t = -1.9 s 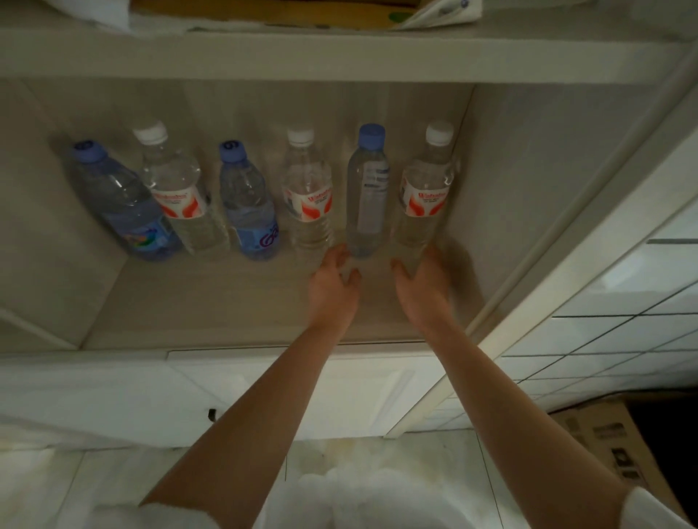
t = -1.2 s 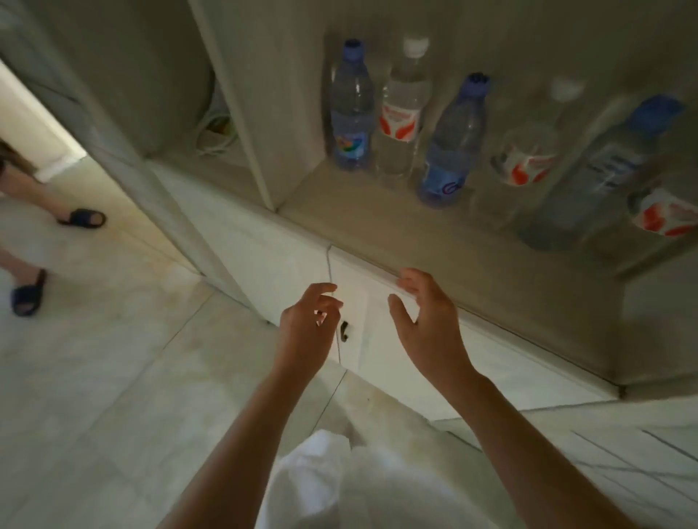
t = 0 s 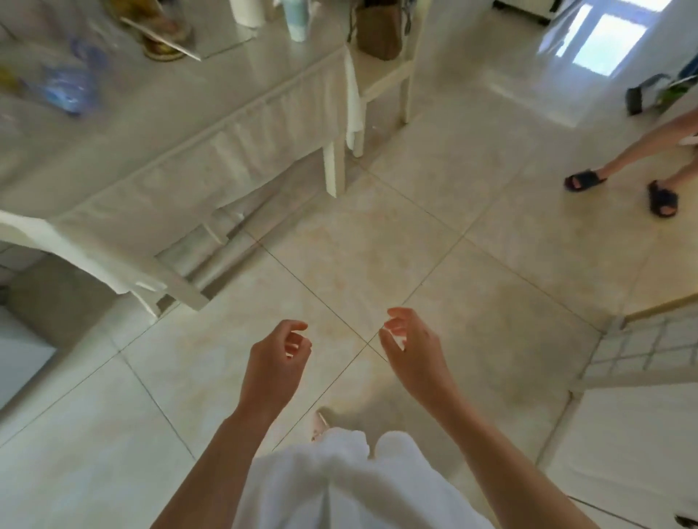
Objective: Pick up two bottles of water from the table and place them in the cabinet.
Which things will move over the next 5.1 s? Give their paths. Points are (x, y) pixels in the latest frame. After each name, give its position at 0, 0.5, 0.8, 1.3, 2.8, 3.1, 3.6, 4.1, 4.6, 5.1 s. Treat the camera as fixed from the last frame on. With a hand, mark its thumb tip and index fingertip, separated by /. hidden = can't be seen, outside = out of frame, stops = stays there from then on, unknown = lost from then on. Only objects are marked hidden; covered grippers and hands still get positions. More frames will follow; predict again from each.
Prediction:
blue-capped water bottle with blue label: (89, 55) (89, 55) (89, 55) (89, 55) (89, 55) (84, 52) (92, 57) (104, 56) (105, 62) (104, 70)
white-capped water bottle with red and white label: hidden (112, 37) (112, 37) (112, 37) (112, 37) (112, 37) (120, 47) (133, 51) (132, 37) (149, 56)
left hand: (305, 339)/(309, 330) (187, 286)/(192, 277) (178, 210)/(181, 202) (152, 135)/(154, 130) (73, 30)/(64, 32) (88, 43)/(70, 50) (105, 49)/(66, 47) (113, 46)/(86, 49) (114, 47)/(87, 54) (114, 64)/(88, 55)
right hand: (383, 329)/(388, 309) (254, 257)/(259, 244) (234, 187)/(236, 178) (188, 119)/(189, 115) (107, 22)/(116, 23) (106, 36)/(125, 33) (109, 49)/(128, 41) (121, 51)/(134, 53) (116, 35)/(134, 40) (127, 57)/(147, 61)

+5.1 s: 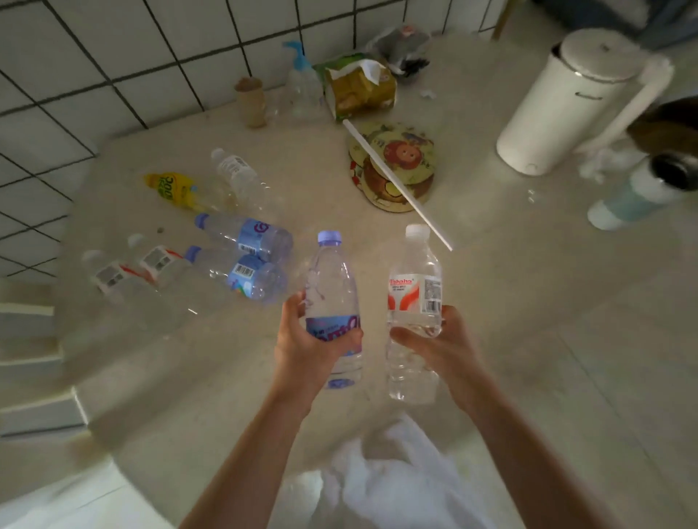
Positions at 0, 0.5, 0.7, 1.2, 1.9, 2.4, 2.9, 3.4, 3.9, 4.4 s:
blue-capped water bottle with blue label: (333, 310) (449, 403) (532, 487) outside hidden hidden hidden hidden hidden hidden
white-capped water bottle with red and white label: (414, 313) (544, 485) outside outside hidden hidden hidden hidden hidden hidden
left hand: (360, 334)/(321, 297) (466, 455)/(448, 376) outside/(547, 470) outside unknown
right hand: (389, 335)/(406, 317) (503, 489)/(522, 471) outside outside unknown

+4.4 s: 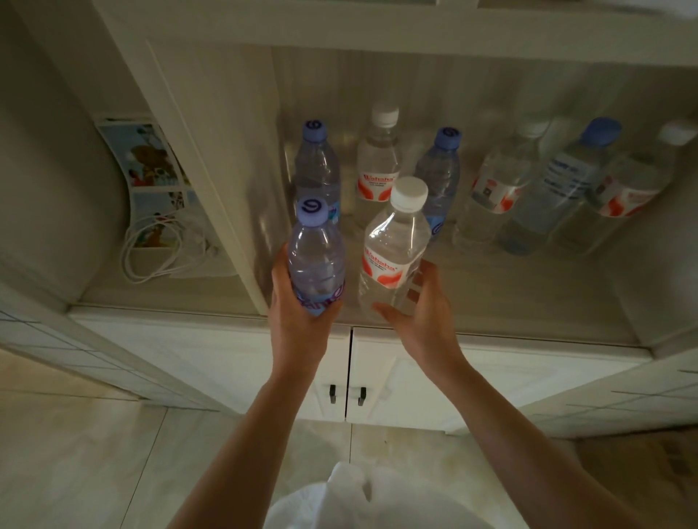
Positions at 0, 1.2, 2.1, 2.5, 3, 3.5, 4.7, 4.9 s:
blue-capped water bottle with blue label: (316, 260) (298, 273) (298, 273) hidden hidden hidden hidden hidden
white-capped water bottle with red and white label: (392, 250) (330, 234) hidden hidden hidden hidden hidden hidden
left hand: (348, 295)/(294, 245) (291, 348)/(278, 321) outside outside unknown
right hand: (366, 306)/(401, 260) (353, 320)/(358, 290) outside outside unknown

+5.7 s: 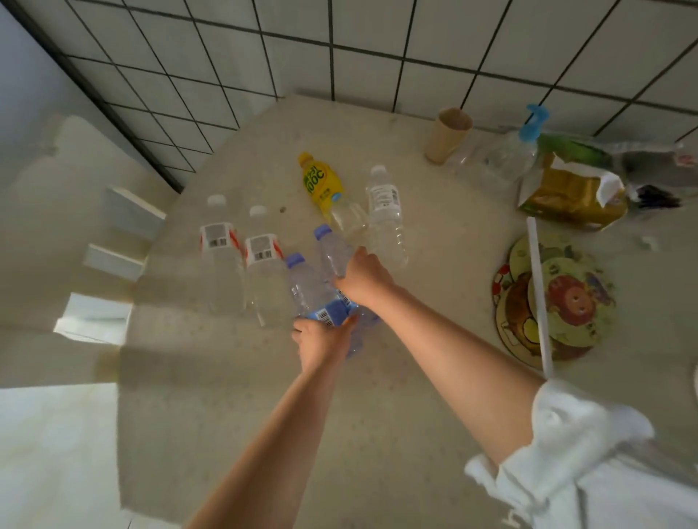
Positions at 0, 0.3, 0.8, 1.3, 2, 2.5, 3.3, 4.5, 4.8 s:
blue-capped water bottle with blue label: (321, 302) (321, 302) (326, 341) (348, 399) outside outside hidden hidden hidden
blue-capped water bottle with blue label: (346, 270) (347, 273) (370, 310) (423, 430) outside outside hidden hidden hidden
left hand: (360, 314)/(314, 324) (360, 313)/(313, 323) (352, 361)/(342, 360) (361, 438)/(338, 410) outside/(348, 516) outside unknown
right hand: (328, 278)/(359, 258) (325, 281)/(359, 255) (346, 320)/(380, 292) (397, 433)/(433, 404) outside outside unknown

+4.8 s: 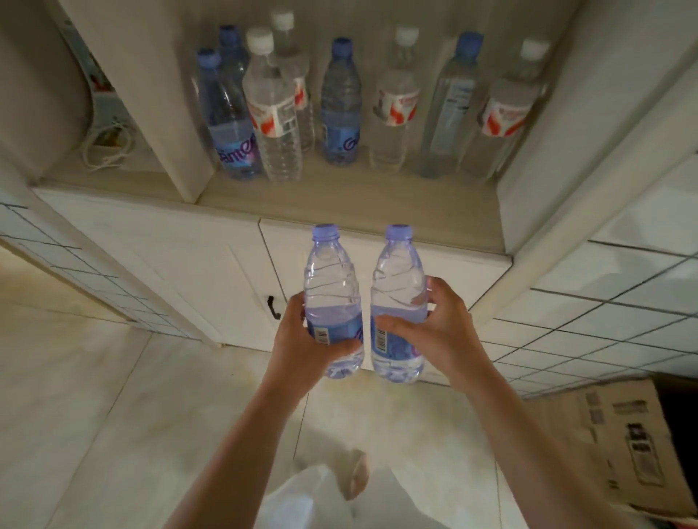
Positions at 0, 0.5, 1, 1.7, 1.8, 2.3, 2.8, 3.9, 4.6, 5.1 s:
blue-capped water bottle with blue label: (333, 302) (314, 150) (319, 153) (331, 125) (331, 124) (331, 126) (331, 126) hidden hidden hidden
blue-capped water bottle with blue label: (398, 304) (376, 148) (378, 155) (384, 136) (384, 136) (384, 136) (384, 136) hidden hidden hidden
left hand: (359, 348)/(324, 302) (339, 205)/(309, 154) (341, 201)/(312, 155) (351, 166)/(316, 129) (351, 166)/(315, 128) (325, 194)/(314, 162) (296, 282)/(294, 267) outside unknown
right hand: (378, 320)/(406, 283) (352, 178)/(393, 144) (352, 197)/(396, 156) (361, 178)/(401, 145) (361, 179)/(403, 146) (371, 195)/(406, 173) (335, 253)/(335, 231) outside unknown

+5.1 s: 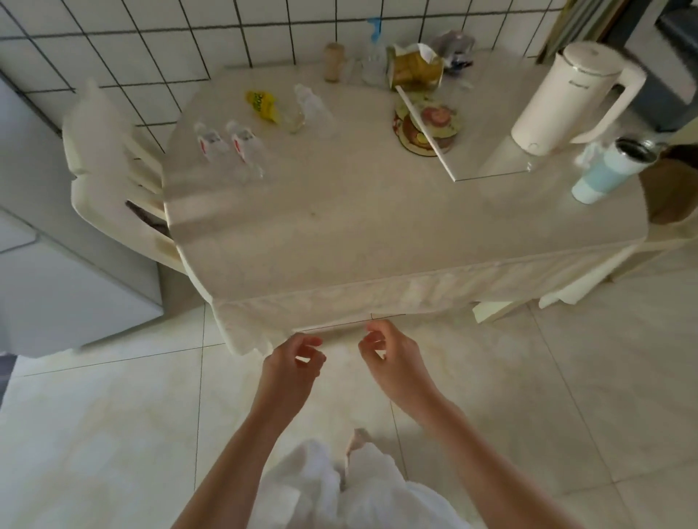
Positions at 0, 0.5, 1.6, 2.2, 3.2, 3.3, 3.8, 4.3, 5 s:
white-capped water bottle with red and white label: (218, 152) (218, 152) (218, 152) (198, 158) (256, 192) (267, 195) (358, 248) (530, 528) outside
white-capped water bottle with red and white label: (250, 149) (250, 149) (251, 150) (245, 154) (301, 186) (312, 191) (402, 282) outside outside
left hand: (319, 354)/(323, 345) (265, 262)/(269, 254) (235, 160)/(218, 139) (225, 166)/(187, 150) (267, 205)/(243, 181) (275, 210)/(256, 181) (355, 277)/(355, 227) outside/(544, 506) outside
right hand: (362, 340)/(365, 325) (305, 238)/(309, 233) (251, 148)/(273, 154) (234, 155)/(262, 160) (285, 188)/(304, 204) (295, 191)/(318, 205) (377, 281)/(408, 289) outside outside

